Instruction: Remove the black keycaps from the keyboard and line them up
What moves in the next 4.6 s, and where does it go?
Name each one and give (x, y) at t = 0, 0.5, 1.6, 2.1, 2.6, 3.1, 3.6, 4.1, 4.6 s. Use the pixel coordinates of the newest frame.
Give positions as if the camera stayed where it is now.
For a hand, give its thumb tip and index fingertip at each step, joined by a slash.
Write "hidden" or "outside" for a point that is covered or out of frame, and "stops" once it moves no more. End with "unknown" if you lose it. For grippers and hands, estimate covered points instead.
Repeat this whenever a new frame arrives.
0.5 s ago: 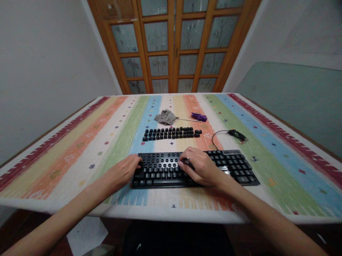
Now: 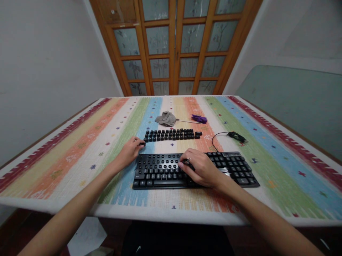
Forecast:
keycap puller: (186, 162) (186, 163) (180, 156) (156, 162) (145, 156) (145, 153) (150, 149) (155, 147) (157, 151)
small black keycap: hidden hidden hidden hidden hidden (144, 165) (145, 158) (149, 154) (151, 152)
left hand: (143, 145)/(145, 145) (142, 148)/(141, 140) (143, 144)/(141, 141) (147, 162)/(146, 162) (146, 162)/(143, 163) (148, 163)/(141, 164) (145, 163)/(146, 160) (147, 159)/(148, 152) (149, 154)/(150, 150)
right hand: (181, 164)/(182, 166) (180, 164)/(182, 166) (170, 165)/(168, 160) (148, 172)/(147, 167) (141, 167)/(144, 165) (140, 164)/(140, 164) (144, 153)/(147, 157) (149, 155)/(147, 154) (153, 157)/(149, 152)

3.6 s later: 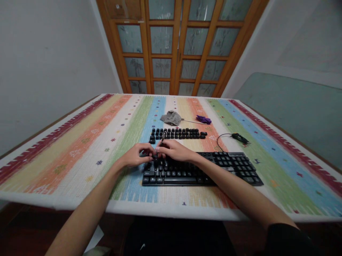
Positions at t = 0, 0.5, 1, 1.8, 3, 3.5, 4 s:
keycap puller: (160, 146) (166, 144) (168, 148) (169, 146) (169, 147) (171, 148) (178, 144)
small black keycap: (155, 155) (159, 151) (161, 149) (160, 147) (161, 144) (157, 143) (156, 147)
left hand: (154, 159)/(155, 157) (158, 156)/(157, 149) (159, 151)/(159, 148) (160, 150)/(159, 148) (161, 146)/(159, 145) (160, 145)/(156, 145) (159, 149)/(160, 147)
right hand: (155, 150)/(157, 154) (161, 152)/(157, 151) (164, 154)/(160, 149) (166, 151)/(162, 147) (167, 150)/(162, 147) (166, 150)/(163, 146) (174, 147)/(170, 143)

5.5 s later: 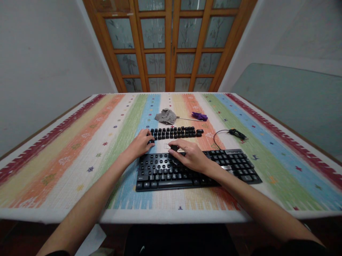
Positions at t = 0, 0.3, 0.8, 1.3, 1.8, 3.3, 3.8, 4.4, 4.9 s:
keycap puller: (175, 147) (174, 148) (174, 153) (173, 154) (168, 158) (165, 149) (169, 155) (175, 154) (176, 153)
small black keycap: hidden hidden hidden hidden hidden (156, 162) (160, 162) (165, 157) (164, 156)
left hand: (154, 144)/(154, 142) (153, 144)/(154, 142) (153, 145)/(155, 142) (153, 145)/(154, 142) (152, 151)/(153, 148) (156, 171)/(157, 161) (159, 165)/(158, 155) (164, 159)/(164, 154) (163, 159)/(164, 156)
right hand: (171, 151)/(167, 147) (170, 153)/(167, 149) (164, 160)/(161, 156) (162, 164)/(160, 161) (159, 169)/(157, 165) (156, 159)/(155, 160) (165, 167)/(157, 162) (172, 161)/(165, 156) (172, 160)/(167, 155)

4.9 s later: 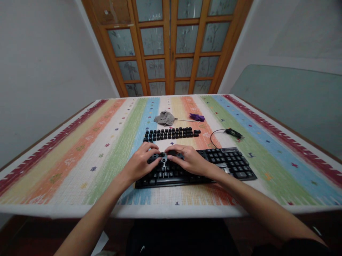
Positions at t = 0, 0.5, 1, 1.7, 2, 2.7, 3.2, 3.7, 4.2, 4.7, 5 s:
keycap puller: (173, 151) (177, 151) (177, 154) (171, 158) (172, 154) (161, 155) (159, 160) (158, 148) (170, 147) (171, 151) (174, 150)
small black keycap: (161, 154) (155, 143) stops
small black keycap: hidden hidden hidden hidden hidden hidden (158, 170) (158, 163) (163, 160) (163, 161) (159, 146)
left hand: (160, 158)/(161, 155) (155, 145)/(155, 144) (154, 144)/(154, 143) (152, 144)/(154, 142) (151, 150)/(152, 149) (152, 164)/(154, 163) (152, 164)/(154, 162) (152, 164)/(154, 162) (161, 169)/(162, 163) (161, 165)/(161, 164) (157, 148)/(157, 147)
right hand: (169, 157)/(164, 153) (170, 156)/(167, 153) (168, 162)/(166, 160) (162, 167)/(161, 164) (163, 164)/(163, 163) (156, 167)/(155, 164) (155, 170)/(155, 168) (155, 156)/(156, 159) (164, 157)/(162, 157) (168, 160)/(166, 160) (169, 159)/(167, 158)

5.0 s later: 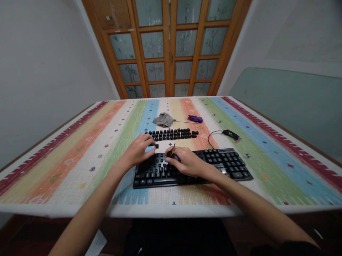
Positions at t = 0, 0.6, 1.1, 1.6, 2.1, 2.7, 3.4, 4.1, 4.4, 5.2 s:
keycap puller: (171, 151) (170, 157) (169, 157) (169, 157) (167, 157) (160, 155) (167, 148) (175, 154) (177, 152) (182, 151)
small black keycap: hidden hidden hidden hidden hidden (159, 170) (160, 160) (166, 158) (167, 156) (161, 141)
left hand: (155, 148)/(155, 147) (156, 144)/(156, 144) (156, 144)/(156, 144) (156, 144)/(156, 143) (156, 156)/(156, 156) (153, 171)/(157, 170) (158, 170)/(159, 163) (165, 162)/(165, 151) (165, 160)/(169, 156) (161, 143)/(161, 142)
right hand: (166, 159)/(165, 158) (164, 168)/(162, 164) (163, 167)/(161, 164) (163, 167)/(162, 165) (161, 168)/(161, 164) (158, 166)/(157, 162) (162, 159)/(160, 157) (171, 161)/(165, 157) (172, 158)/(168, 155) (173, 156)/(173, 159)

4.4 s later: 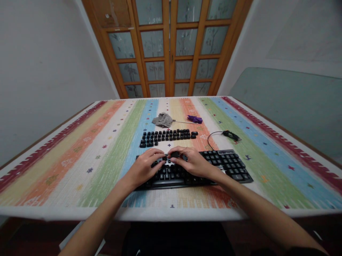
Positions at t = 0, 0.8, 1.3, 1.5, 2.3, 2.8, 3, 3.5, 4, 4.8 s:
keycap puller: (176, 154) (181, 153) (181, 153) (180, 153) (171, 160) (168, 147) (171, 148) (178, 154) (183, 154) (188, 153)
small black keycap: (165, 158) (160, 142) (159, 143) (159, 142) (159, 143) (159, 143) (159, 143) (159, 143) (159, 143) hidden
small black keycap: hidden hidden hidden hidden hidden (166, 163) (166, 161) (168, 162) (172, 158) (164, 143)
left hand: (163, 162)/(167, 158) (160, 144)/(160, 143) (159, 145)/(159, 143) (159, 145)/(159, 143) (154, 164)/(157, 160) (155, 164)/(156, 160) (157, 164)/(159, 159) (169, 168)/(169, 155) (171, 162)/(172, 156) (163, 145)/(163, 144)
right hand: (171, 160)/(166, 156) (172, 158)/(172, 160) (172, 159)/(171, 159) (171, 160)/(171, 160) (165, 170)/(164, 168) (162, 157)/(164, 161) (164, 158)/(165, 160) (173, 163)/(168, 161) (179, 160)/(173, 157) (179, 159)/(176, 156)

